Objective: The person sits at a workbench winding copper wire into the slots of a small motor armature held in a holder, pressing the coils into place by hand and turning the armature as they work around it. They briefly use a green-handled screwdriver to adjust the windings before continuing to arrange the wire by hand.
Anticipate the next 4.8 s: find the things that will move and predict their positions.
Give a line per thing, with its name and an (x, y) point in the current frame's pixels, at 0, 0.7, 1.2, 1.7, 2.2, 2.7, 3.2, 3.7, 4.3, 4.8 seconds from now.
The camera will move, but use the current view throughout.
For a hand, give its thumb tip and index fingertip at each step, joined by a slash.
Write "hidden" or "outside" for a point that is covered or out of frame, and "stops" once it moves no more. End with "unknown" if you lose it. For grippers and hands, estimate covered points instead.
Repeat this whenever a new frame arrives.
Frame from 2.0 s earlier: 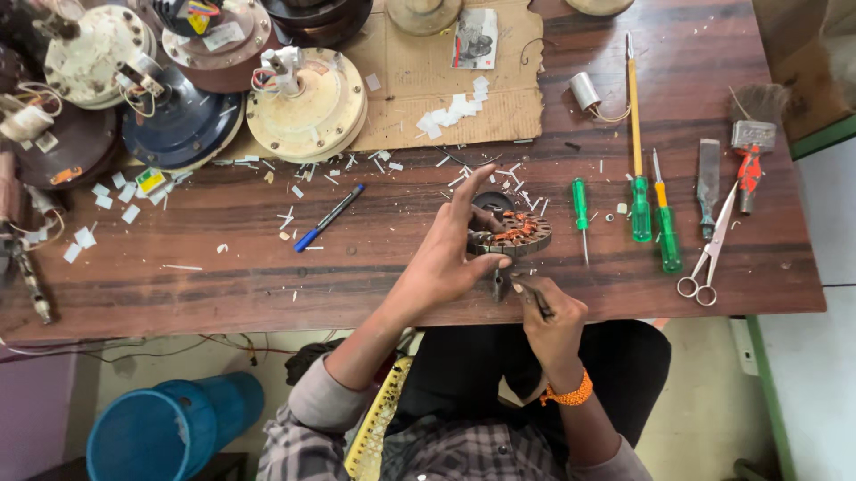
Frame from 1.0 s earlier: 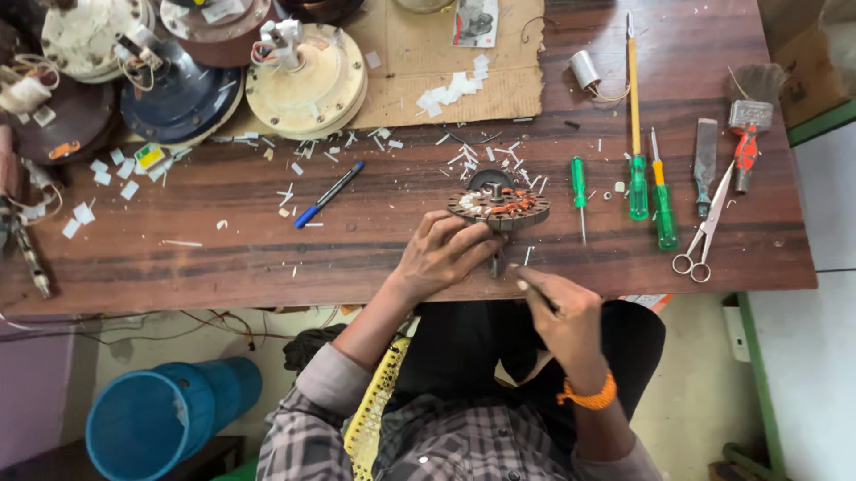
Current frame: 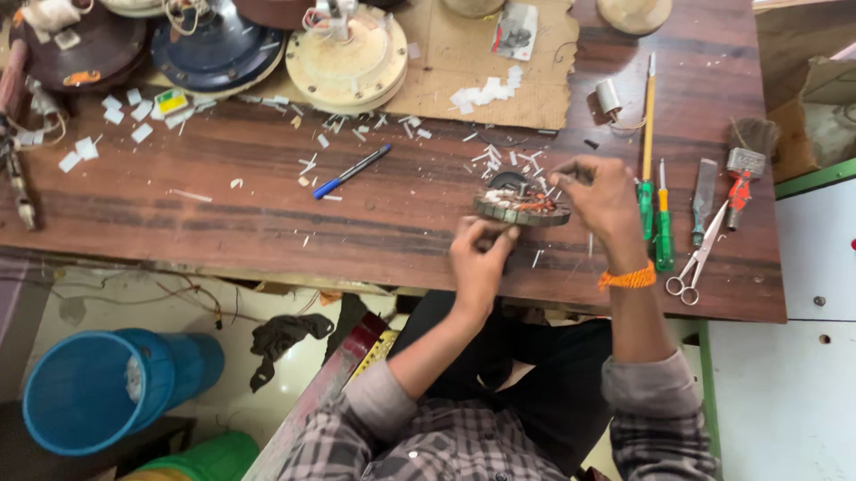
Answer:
motor armature with copper windings and shaft: (520, 208) (515, 218) (515, 218) (515, 213) (506, 210) (501, 206) (512, 210) (506, 214) (508, 211) (509, 207)
thin dark metal hand tool: (575, 178) (560, 250) (537, 263) (504, 263) (541, 293) (538, 192) (560, 177) (563, 230) (526, 275) (540, 232)
left hand: (517, 227)/(511, 226) (500, 233)/(499, 173) (501, 235)/(513, 200) (488, 238)/(514, 221) (488, 243)/(491, 234) (502, 227)/(496, 232) (513, 234)/(505, 233) (496, 230)/(490, 163) (492, 248)/(512, 239) (509, 237)/(502, 234)
right hand: (553, 175)/(557, 170) (539, 243)/(541, 234) (528, 253)/(529, 239) (500, 245)/(500, 239) (526, 279)/(530, 269) (515, 190)/(523, 184) (535, 172)/(542, 167) (537, 224)/(539, 217) (510, 261)/(514, 257) (521, 226)/(530, 218)

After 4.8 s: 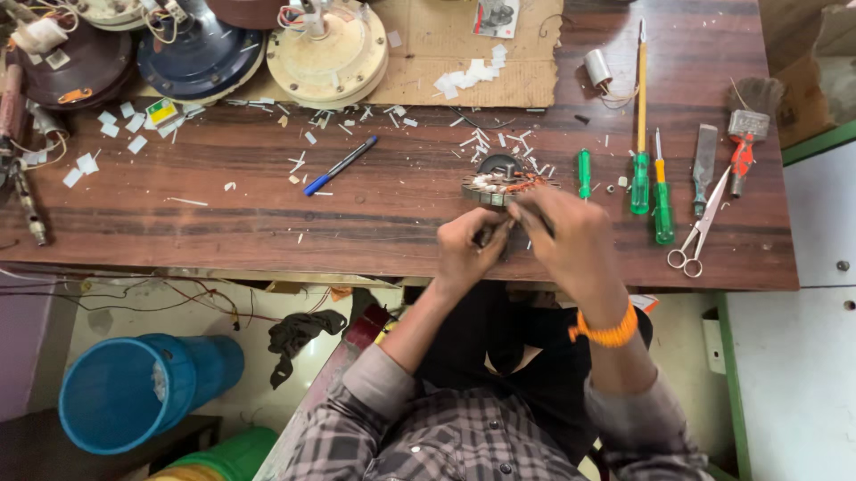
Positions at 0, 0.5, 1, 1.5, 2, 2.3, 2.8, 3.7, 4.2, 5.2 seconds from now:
motor armature with copper windings and shaft: (507, 191) (510, 192) (517, 195) (515, 201) (516, 205) (516, 204) (505, 195) (503, 187) (521, 190) (522, 204)
thin dark metal hand tool: (538, 214) (550, 166) (564, 145) (602, 190) (576, 237) (545, 252) (505, 263) (539, 185) (556, 154) (526, 250)
left hand: (509, 222)/(501, 219) (517, 225)/(512, 232) (513, 212)/(508, 220) (496, 218)/(505, 163) (502, 225)/(511, 188) (486, 218)/(512, 177) (471, 223)/(509, 220) (508, 211)/(504, 214) (513, 209)/(511, 213) (497, 226)/(525, 210)
right hand: (518, 209)/(527, 201) (521, 172)/(523, 162) (534, 146)/(541, 140) (569, 193)/(569, 189) (551, 233)/(546, 217) (545, 241)/(534, 228) (504, 252)/(499, 234) (515, 180)/(526, 177) (535, 157)/(541, 149) (518, 240)/(519, 230)

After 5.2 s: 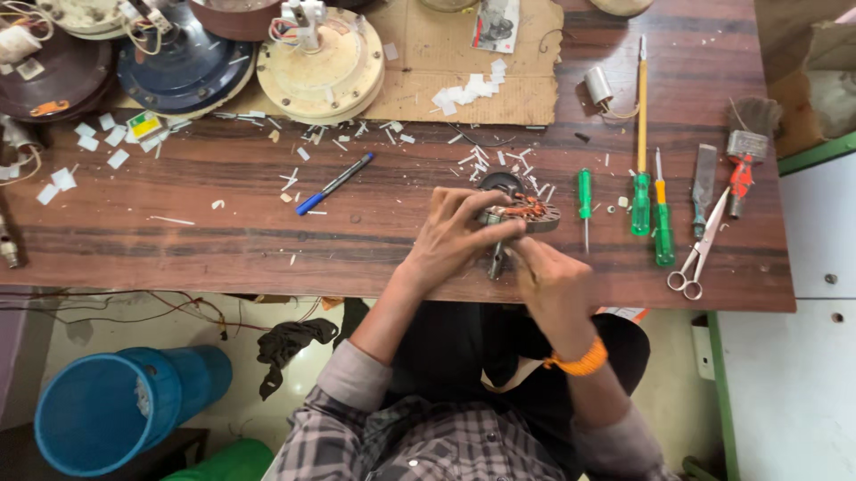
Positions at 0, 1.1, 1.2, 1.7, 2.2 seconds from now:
motor armature with copper windings and shaft: (519, 218) (505, 201) (510, 201) (527, 214) (521, 216)
thin dark metal hand tool: (523, 265) (551, 191) (561, 176) (612, 200) (570, 251)
left hand: (493, 239)/(522, 224) (510, 233)/(498, 232) (513, 231)/(501, 228) (508, 228)/(521, 182) (509, 232)/(516, 199)
right hand: (514, 254)/(516, 244) (524, 189)/(533, 182) (535, 178)/(543, 169) (577, 196)/(579, 191) (542, 241)/(544, 231)

